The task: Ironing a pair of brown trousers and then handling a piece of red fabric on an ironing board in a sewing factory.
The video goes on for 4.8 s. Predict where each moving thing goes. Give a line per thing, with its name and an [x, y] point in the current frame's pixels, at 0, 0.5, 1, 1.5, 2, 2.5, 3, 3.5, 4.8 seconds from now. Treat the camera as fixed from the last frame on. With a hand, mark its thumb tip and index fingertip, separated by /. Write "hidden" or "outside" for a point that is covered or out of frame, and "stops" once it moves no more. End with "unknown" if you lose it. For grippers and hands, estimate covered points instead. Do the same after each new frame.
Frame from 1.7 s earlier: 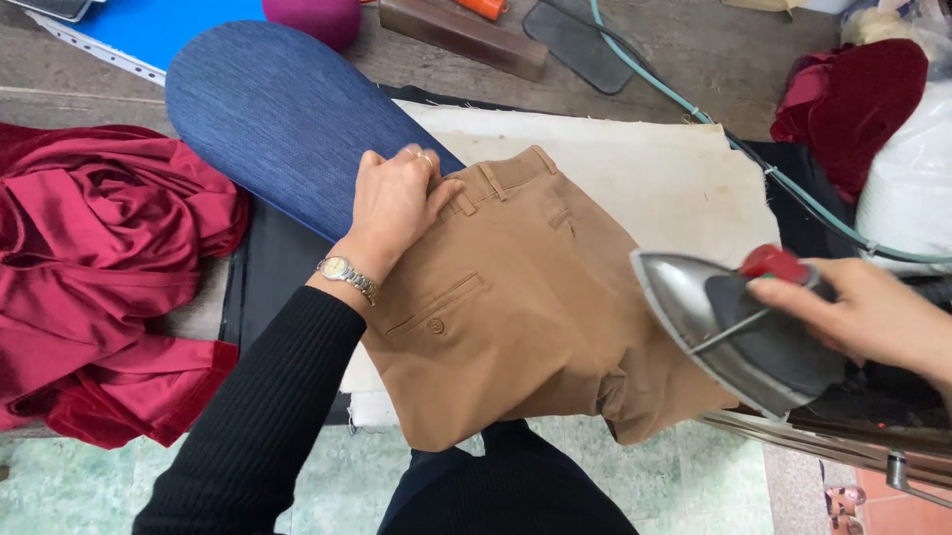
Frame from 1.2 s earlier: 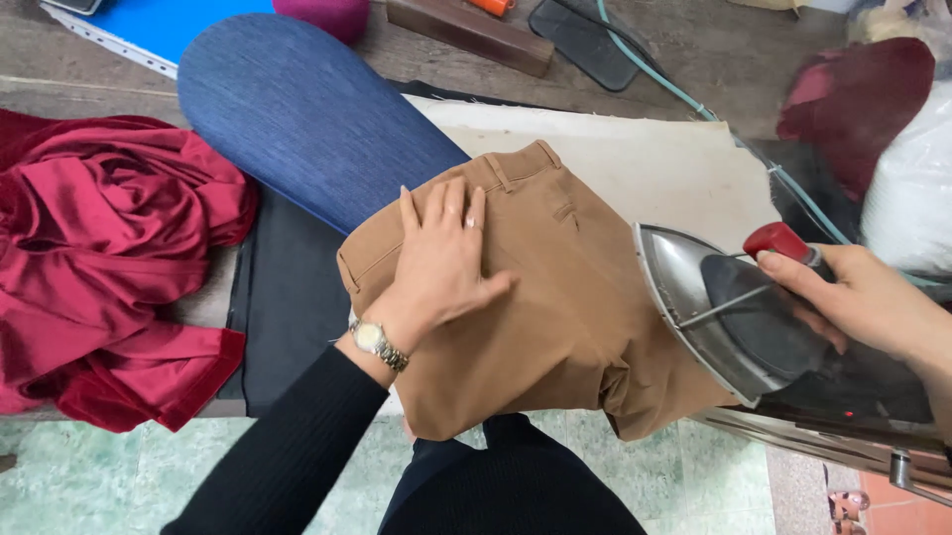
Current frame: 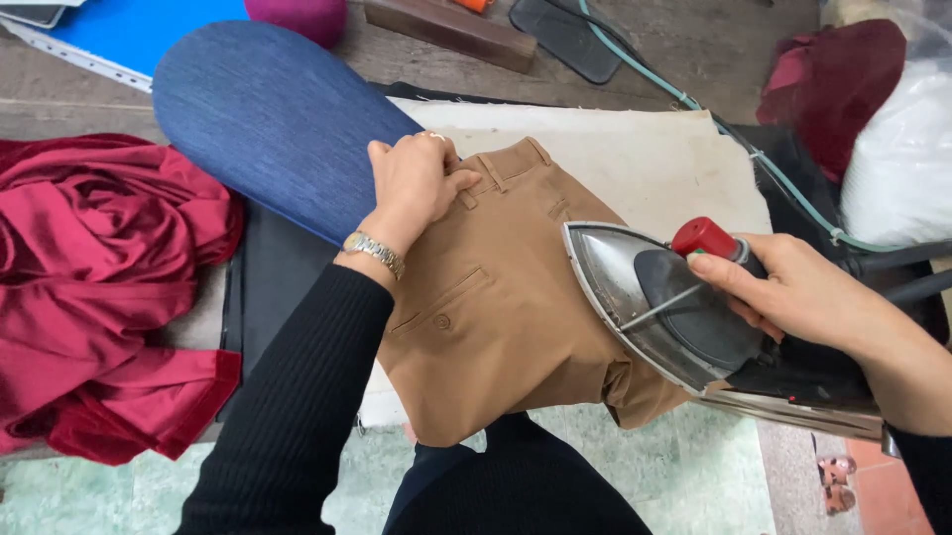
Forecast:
steam iron with red knob: [684, 305] [643, 319] [605, 276] [597, 275] [745, 351] [727, 237] [609, 106] [601, 83] [609, 81]
brown trousers: [513, 297] [504, 298] [504, 304] [504, 307] [513, 293] [529, 292] [534, 229] [548, 264] [547, 296]
left hand: [480, 175]/[450, 179] [478, 174]/[449, 182] [467, 174]/[447, 176] [461, 171]/[448, 173] [468, 167]/[445, 171] [468, 168]/[447, 175] [473, 168]/[451, 170] [465, 168]/[443, 166] [465, 162]/[443, 167]
right hand: [690, 261]/[745, 300] [633, 280]/[651, 303] [576, 255]/[626, 257] [576, 271]/[617, 262] [747, 339]/[752, 333] [725, 181]/[751, 221] [599, 44]/[610, 73] [635, 60]/[645, 53] [505, 326]/[509, 267]

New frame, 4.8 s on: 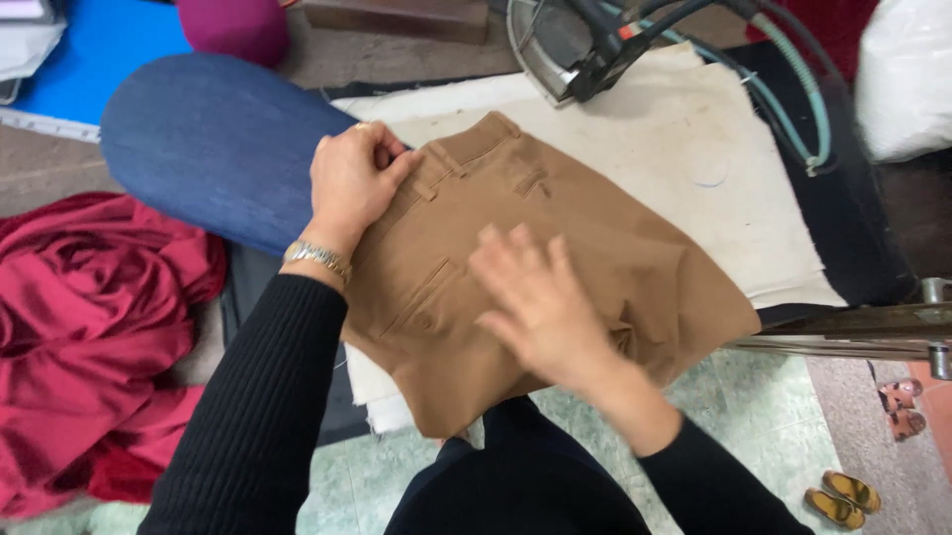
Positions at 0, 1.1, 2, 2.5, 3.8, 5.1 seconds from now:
brown trousers: [528, 275] [545, 257] [538, 266] [563, 251] [506, 376] [467, 322]
left hand: [417, 154]/[395, 163] [420, 148]/[399, 162] [415, 151]/[391, 166] [453, 191]/[430, 221] [356, 454]/[341, 465] [387, 265]/[374, 297]
right hand: [481, 315]/[471, 255] [511, 309]/[489, 265] [457, 121]/[487, 131] [492, 65]/[531, 104] [452, 187]/[517, 200] [424, 145]/[423, 159]

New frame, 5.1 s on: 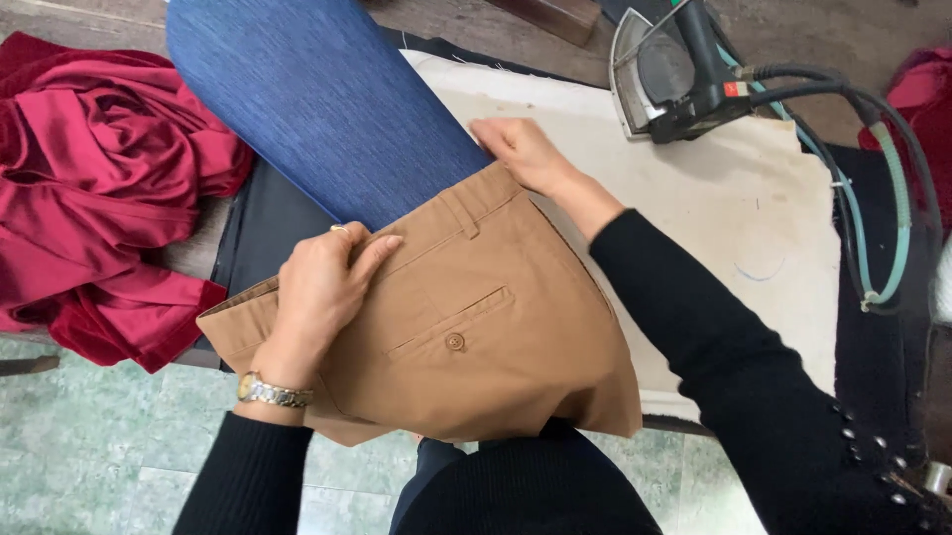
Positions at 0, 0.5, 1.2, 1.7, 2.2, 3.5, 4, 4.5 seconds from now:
left hand: [395, 236]/[372, 261] [445, 250]/[451, 221] [512, 306]/[541, 214] [505, 288]/[512, 197] [501, 293]/[514, 201] [504, 298]/[517, 203] [507, 300]/[523, 193] [504, 305]/[514, 195]
right hand: [481, 128]/[476, 142] [603, 244]/[574, 234] [595, 252]/[590, 218] [540, 287]/[530, 235] [520, 298]/[513, 242] [533, 350]/[558, 256] [691, 51]/[715, 34] [666, 16]/[679, 53]

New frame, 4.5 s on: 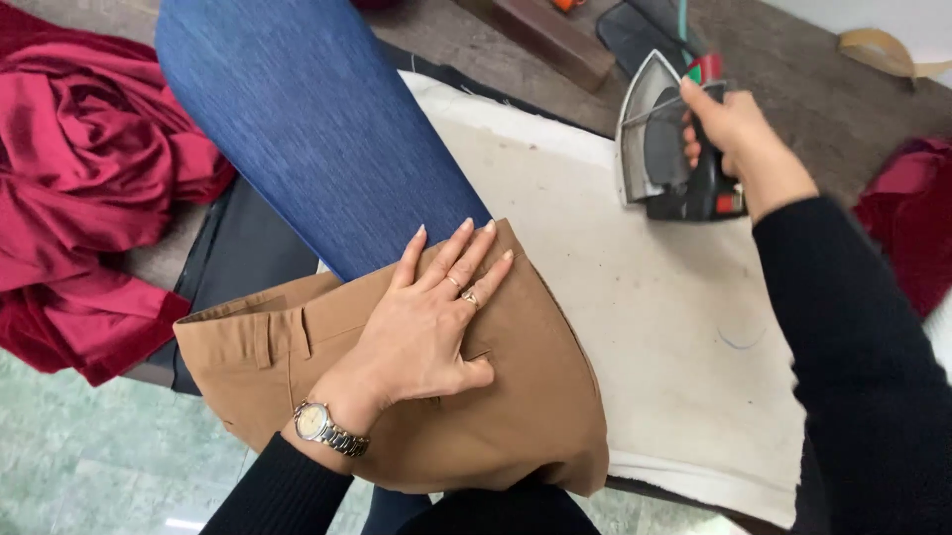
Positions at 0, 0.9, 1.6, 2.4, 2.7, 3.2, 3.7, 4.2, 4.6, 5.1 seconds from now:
steam iron with red knob: [672, 141] [649, 447] [621, 398] [585, 406] [602, 373] [713, 283] [679, 128] stops
brown trousers: [424, 372] [430, 368] [427, 367] [428, 370] [432, 371] [426, 369] [410, 364] [445, 372] [419, 383] [448, 442]
left hand: [489, 366]/[512, 255] [486, 367]/[489, 280] [471, 380]/[465, 258] [457, 382]/[459, 256] [457, 383]/[459, 254] [451, 387]/[457, 254] [460, 392]/[462, 253] [300, 291]/[282, 235] [241, 358]/[243, 352] [341, 426]/[275, 381]
right hand: [681, 81]/[690, 118] [670, 422]/[679, 437] [620, 394]/[647, 391] [587, 409]/[646, 418] [592, 335]/[648, 373] [709, 215]/[726, 261] [682, 59]/[701, 94] [454, 195]/[436, 169] [245, 378]/[252, 312] [570, 452]/[658, 478]

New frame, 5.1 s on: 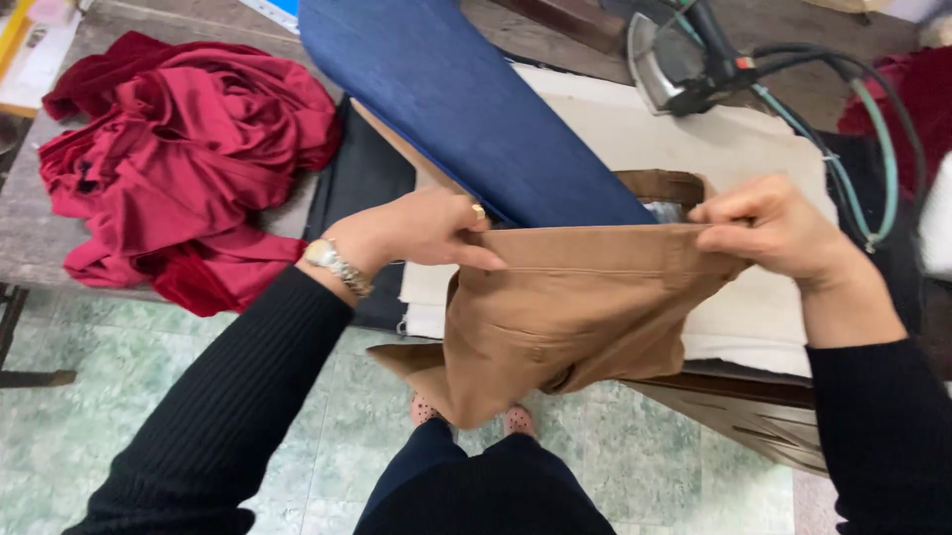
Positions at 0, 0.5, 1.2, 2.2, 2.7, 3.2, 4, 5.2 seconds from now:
brown trousers: [565, 309] [661, 334] [606, 413] [592, 458] [587, 446] [595, 299] [538, 277] [540, 255]
left hand: [502, 270]/[446, 245] [678, 463]/[648, 471] [582, 432]/[547, 446] [539, 501]/[493, 505] [530, 480]/[494, 483] [529, 268]/[487, 288] [454, 192]/[420, 217] [460, 267]/[432, 265]
right hand: [689, 239]/[761, 232] [695, 266]/[749, 260] [697, 372]/[681, 366] [728, 439]/[738, 446] [710, 444]/[707, 475] [696, 190]/[675, 200] [556, 136]/[544, 142] [645, 249]/[631, 263]

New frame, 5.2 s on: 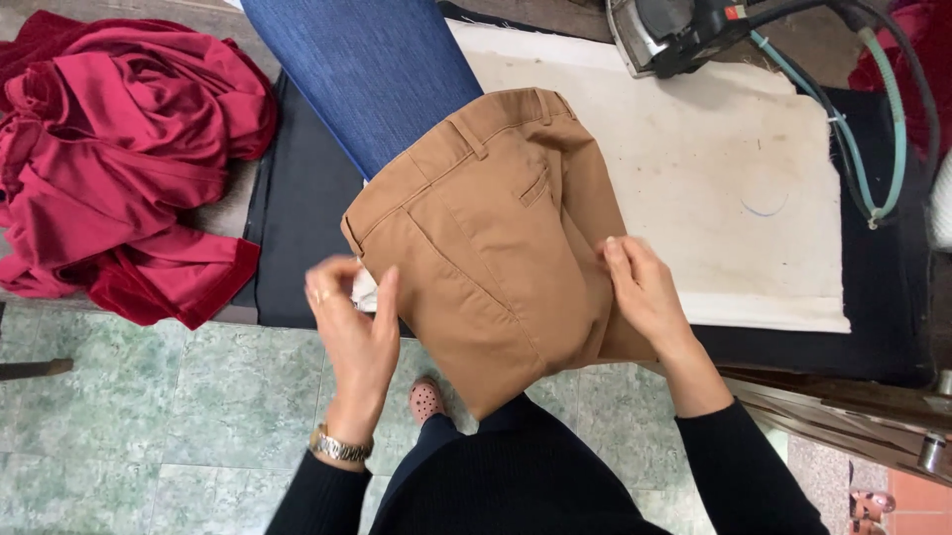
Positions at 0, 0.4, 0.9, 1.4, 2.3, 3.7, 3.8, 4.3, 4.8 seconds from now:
steam iron with red knob: [669, 30] [669, 30] [669, 30] [669, 30] [669, 30] [716, 246] [703, 295] [598, 426] [530, 376]
left hand: [394, 271]/[361, 271] [469, 208]/[487, 162] [512, 278]/[469, 141] [497, 223]/[470, 141] [523, 298]/[506, 133] [497, 281]/[496, 253] [476, 299]/[516, 223] [447, 177]/[409, 134] [440, 154]/[391, 162]
right hand: [609, 239]/[597, 252] [530, 233]/[521, 183] [513, 221]/[507, 161] [487, 258]/[489, 198] [696, 98]/[723, 44] [754, 181]/[747, 218] [754, 238]/[743, 276] [621, 393]/[628, 432] [522, 331]/[553, 393]

